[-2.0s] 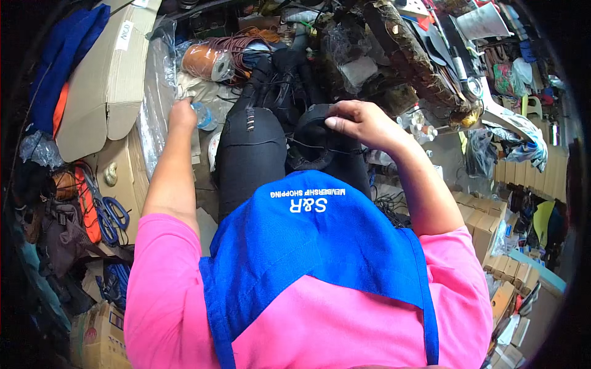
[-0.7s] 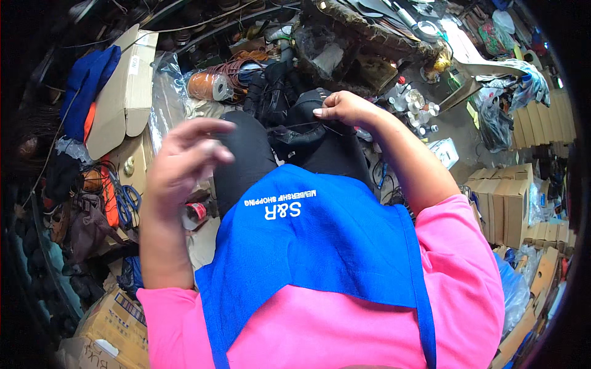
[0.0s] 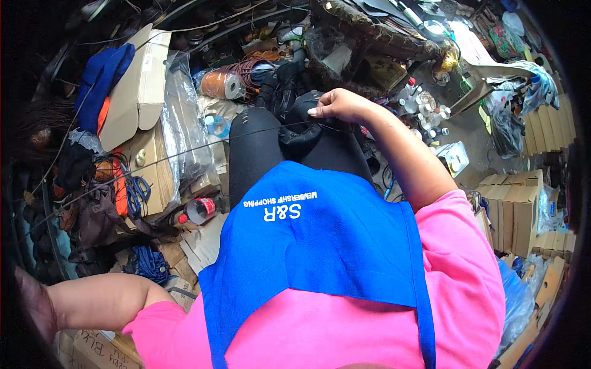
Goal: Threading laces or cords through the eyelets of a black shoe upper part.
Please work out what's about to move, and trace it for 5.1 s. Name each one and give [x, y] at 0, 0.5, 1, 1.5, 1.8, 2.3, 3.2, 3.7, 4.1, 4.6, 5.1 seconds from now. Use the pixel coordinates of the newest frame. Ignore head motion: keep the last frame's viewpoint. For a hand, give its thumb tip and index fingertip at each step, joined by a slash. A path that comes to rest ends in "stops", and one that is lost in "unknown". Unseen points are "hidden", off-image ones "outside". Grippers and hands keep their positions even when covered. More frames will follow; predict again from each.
thin black cord: [222, 140] [272, 150] [316, 130] [322, 131] [320, 128] [329, 133] [330, 131] [319, 133] [322, 134] stops
metal lacing needle: hidden hidden hidden hidden hidden hidden hidden [298, 133] [305, 128] [312, 123] [315, 123]
right hand: [309, 118]/[322, 119] [325, 134]/[339, 133] [332, 124]/[327, 116] [330, 123]/[329, 117] [328, 123]/[327, 118] [335, 125]/[330, 118] [332, 125]/[326, 119] [335, 141]/[322, 125] [343, 139]/[326, 126] [344, 127]/[329, 121] [342, 123]/[328, 119]

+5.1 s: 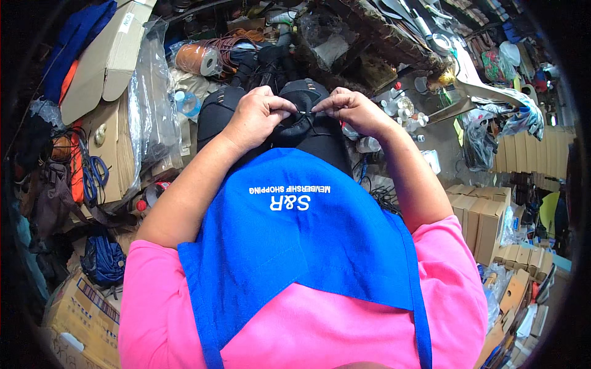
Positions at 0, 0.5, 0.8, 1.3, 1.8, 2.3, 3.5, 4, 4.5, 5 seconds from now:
thin black cord: [309, 125] [311, 128] [309, 127] [309, 129] [308, 128] [314, 127] [274, 109] [277, 110] [273, 108] [322, 115]
metal lacing needle: [308, 113] [308, 112] [307, 112] [302, 112] [296, 112] [291, 112] [211, 109] hidden hidden hidden
metal lacing needle: [300, 113] [300, 112] [301, 111] [305, 110] [310, 110] [315, 109] [350, 110] [329, 121] [322, 114] [315, 107]
left hand: [285, 115]/[292, 109] [289, 109]/[299, 105] [282, 115]/[293, 107] [286, 119]/[296, 111] [295, 115]/[297, 108] [282, 113]/[281, 108] [204, 111]/[209, 108] [210, 117]/[209, 111] [84, 123]/[80, 116] [304, 106]/[304, 95]
right hand: [329, 117]/[314, 111] [325, 118]/[311, 111] [325, 121]/[311, 113] [322, 125]/[311, 115] [311, 118]/[308, 110] [325, 114]/[325, 109] [360, 116]/[359, 109] [337, 126]/[334, 117] [432, 161]/[431, 155] [329, 109]/[325, 102]

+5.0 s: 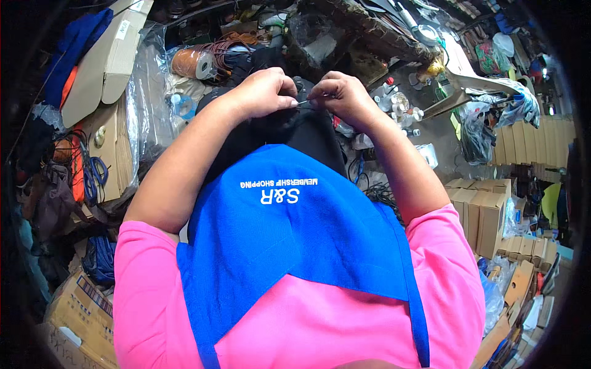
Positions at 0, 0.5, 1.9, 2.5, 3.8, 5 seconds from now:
thin black cord: [311, 110] hidden [291, 112] [298, 113] [303, 114] [311, 122]
left hand: [293, 102]/[293, 92] [294, 103]/[295, 102] [285, 107]/[293, 96] [257, 123]/[254, 122] [234, 65]/[238, 87] [295, 103]/[302, 102]

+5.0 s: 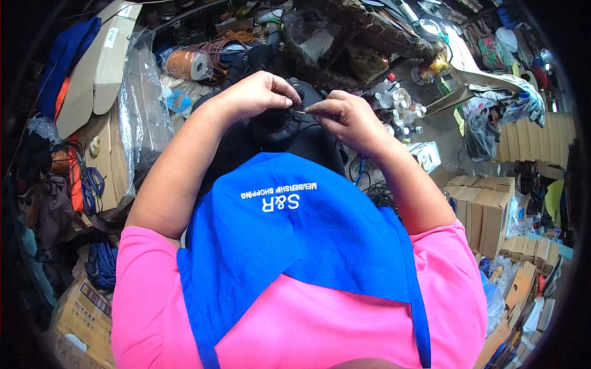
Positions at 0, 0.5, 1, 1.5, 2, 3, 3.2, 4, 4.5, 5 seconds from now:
metal lacing needle: hidden hidden hidden hidden hidden [285, 113] [290, 114] [303, 109] [311, 107] [317, 106]
metal lacing needle: [300, 112] [301, 113] [301, 112] [303, 112] [300, 112] [295, 113] [298, 114] [288, 112] [282, 110] [267, 102]
left hand: [290, 105]/[298, 103] [287, 108]/[298, 105] [290, 111]/[300, 106] [290, 111]/[300, 105] [275, 104]/[290, 97] [267, 115]/[278, 107] [274, 115]/[284, 109] [284, 118]/[285, 111] [273, 114]/[271, 110] [283, 111]/[283, 105]
right hand: [322, 121]/[312, 112] [321, 120]/[312, 113] [319, 118]/[310, 111] [310, 116]/[304, 111] [307, 120]/[306, 112] [315, 115]/[302, 111] [315, 118]/[302, 112] [303, 119]/[301, 111] [310, 117]/[312, 113] [335, 92]/[338, 90]

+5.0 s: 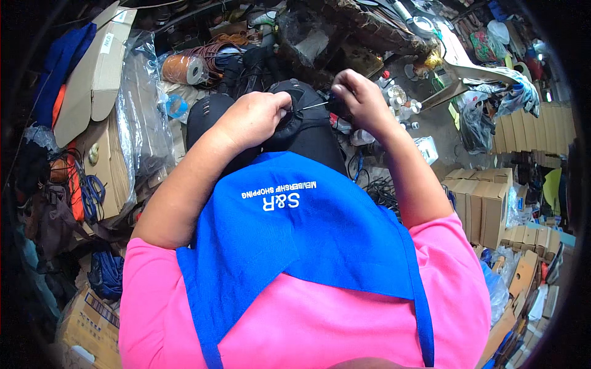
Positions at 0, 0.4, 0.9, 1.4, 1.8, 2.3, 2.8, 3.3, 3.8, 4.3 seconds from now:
black shoe upper: [286, 125] [279, 126] [273, 120] [273, 120] [273, 120] [273, 126] [272, 129] [272, 129] [277, 124] [278, 124]
thin black cord: [311, 121] [290, 111] [281, 106] [253, 108] [293, 113] [303, 117] [295, 123] [290, 113] [293, 113] [305, 98]
metal lacing needle: [315, 105] [319, 92] [325, 72] [315, 86] [308, 96] [299, 108] [292, 114] hidden hidden hidden
metal lacing needle: [266, 104] [251, 97] [229, 86] hidden hidden hidden hidden hidden hidden hidden
left hand: [282, 112]/[281, 106] [274, 113]/[273, 109] [202, 93]/[206, 91] [101, 127]/[99, 123] [168, 112]/[165, 92] [287, 107]/[286, 104] [283, 114]/[294, 109] [277, 117]/[292, 107] [269, 106]/[259, 94] [267, 118]/[263, 106]
right hand: [332, 91]/[334, 89] [314, 110]/[306, 107] [338, 65]/[331, 67] [379, 121]/[376, 113] [378, 131]/[372, 121] [313, 105]/[308, 100] [311, 122]/[303, 115] [308, 114]/[301, 115] [301, 107]/[304, 103] [331, 66]/[324, 69]

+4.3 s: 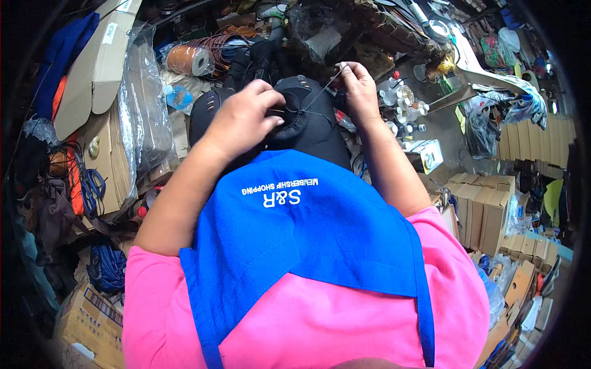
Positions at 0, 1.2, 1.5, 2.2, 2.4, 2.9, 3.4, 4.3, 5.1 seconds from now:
thin black cord: [316, 96] [313, 109] [309, 115] [232, 106] [236, 106] [311, 116] [312, 126] [316, 126] [322, 127]
left hand: [276, 116]/[272, 103] [288, 83]/[287, 94] [250, 65]/[242, 91] [293, 142]/[286, 121] [290, 142]/[287, 124] [284, 128]/[278, 116] [300, 108]/[300, 103] [290, 108]/[299, 102] [294, 112]/[304, 105]
right hand: [344, 65]/[336, 67] [354, 76]/[352, 94] [361, 81]/[363, 105] [296, 106]/[307, 98] [297, 101]/[304, 109] [378, 99]/[378, 97] [322, 131]/[341, 134] [336, 123]/[321, 111] [331, 115]/[316, 109]

